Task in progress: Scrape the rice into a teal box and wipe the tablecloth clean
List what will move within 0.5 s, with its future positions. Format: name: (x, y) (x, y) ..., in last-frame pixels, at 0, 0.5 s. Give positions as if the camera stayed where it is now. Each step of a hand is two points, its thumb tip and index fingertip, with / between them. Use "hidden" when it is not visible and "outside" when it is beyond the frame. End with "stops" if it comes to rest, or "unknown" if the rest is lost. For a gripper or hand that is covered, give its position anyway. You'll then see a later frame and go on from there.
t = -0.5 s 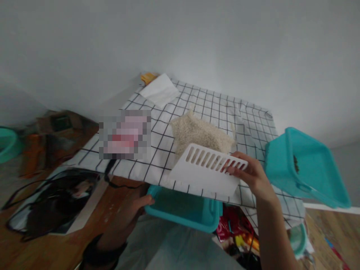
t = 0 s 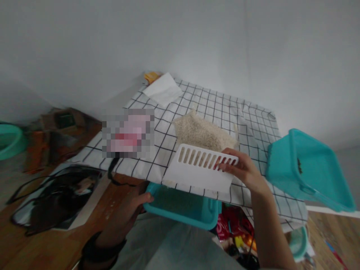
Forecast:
white slotted plastic scraper: (200, 168) (226, 163)
right hand: (219, 167)/(218, 167) (244, 164)/(245, 162)

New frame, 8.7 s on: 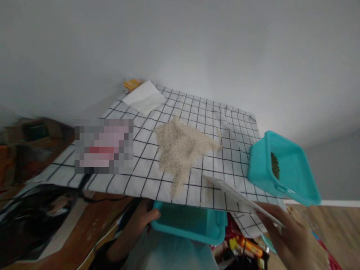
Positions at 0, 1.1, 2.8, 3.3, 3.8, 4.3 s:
white slotted plastic scraper: (242, 200) (234, 142) (242, 178) (233, 207) (223, 228) (241, 167)
left hand: (162, 212)/(158, 217) (165, 199)/(167, 201) unknown
right hand: (262, 214)/(253, 207) (244, 156)/(242, 152) (256, 192)/(252, 187) (257, 225)/(247, 214) (258, 253)/(246, 242) (254, 180)/(251, 177)

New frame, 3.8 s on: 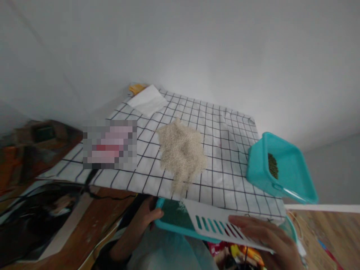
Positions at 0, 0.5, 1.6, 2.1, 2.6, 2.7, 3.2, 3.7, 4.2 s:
white slotted plastic scraper: (220, 224) (239, 166) (219, 216) (234, 176) (234, 224) (229, 228) (229, 141) (218, 155) (219, 182)
right hand: (254, 246)/(242, 236) (251, 179)/(249, 176) (248, 240)/(236, 229) (249, 191)/(246, 186) (263, 249)/(252, 235) (265, 252)/(253, 238) (240, 154)/(238, 153) (231, 164)/(227, 161) (237, 198)/(228, 190)

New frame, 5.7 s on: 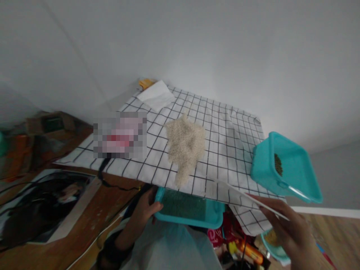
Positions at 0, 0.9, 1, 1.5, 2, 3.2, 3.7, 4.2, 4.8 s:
white slotted plastic scraper: (249, 197) (230, 212) (237, 203) (227, 170) (219, 196) (191, 202) (189, 184) (184, 197) (213, 156)
teal plastic box: (190, 208) (187, 209) (189, 208) (182, 204) (182, 203) (162, 204) (165, 203) stops
pile of white rice: (185, 145) (185, 145) (185, 145) (186, 145) (185, 144) (182, 139) stops
left hand: (166, 198)/(167, 196) (169, 194)/(170, 194) (168, 194)/(169, 194) (157, 202)/(157, 199) (158, 198)/(157, 197) (144, 198)/(145, 197) (141, 195)/(139, 197) unknown
right hand: (263, 210)/(253, 200) (263, 225)/(250, 219) (260, 216)/(248, 209) (240, 180)/(234, 175) (234, 204)/(223, 196) (222, 208)/(208, 205) (210, 191)/(198, 185) (212, 206)/(200, 198) (224, 163)/(222, 162)

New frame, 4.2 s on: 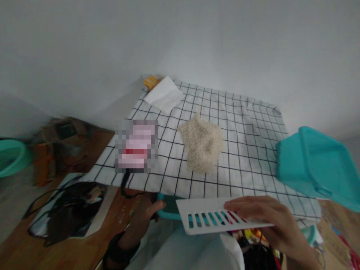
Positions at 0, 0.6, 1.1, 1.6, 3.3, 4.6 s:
white slotted plastic scraper: (217, 215) (238, 161) (239, 186) (242, 204) (237, 183) (255, 200)
teal plastic box: (191, 211) (192, 210) (195, 211) (196, 213) hidden (199, 215)
pile of white rice: (201, 144) (201, 142) (202, 147) (202, 149) (200, 156) (197, 144)
right hand: (250, 224)/(237, 219) (253, 170)/(249, 168) (251, 194)/(240, 187) (257, 212)/(243, 206) (253, 192)/(247, 190) (267, 208)/(258, 203)

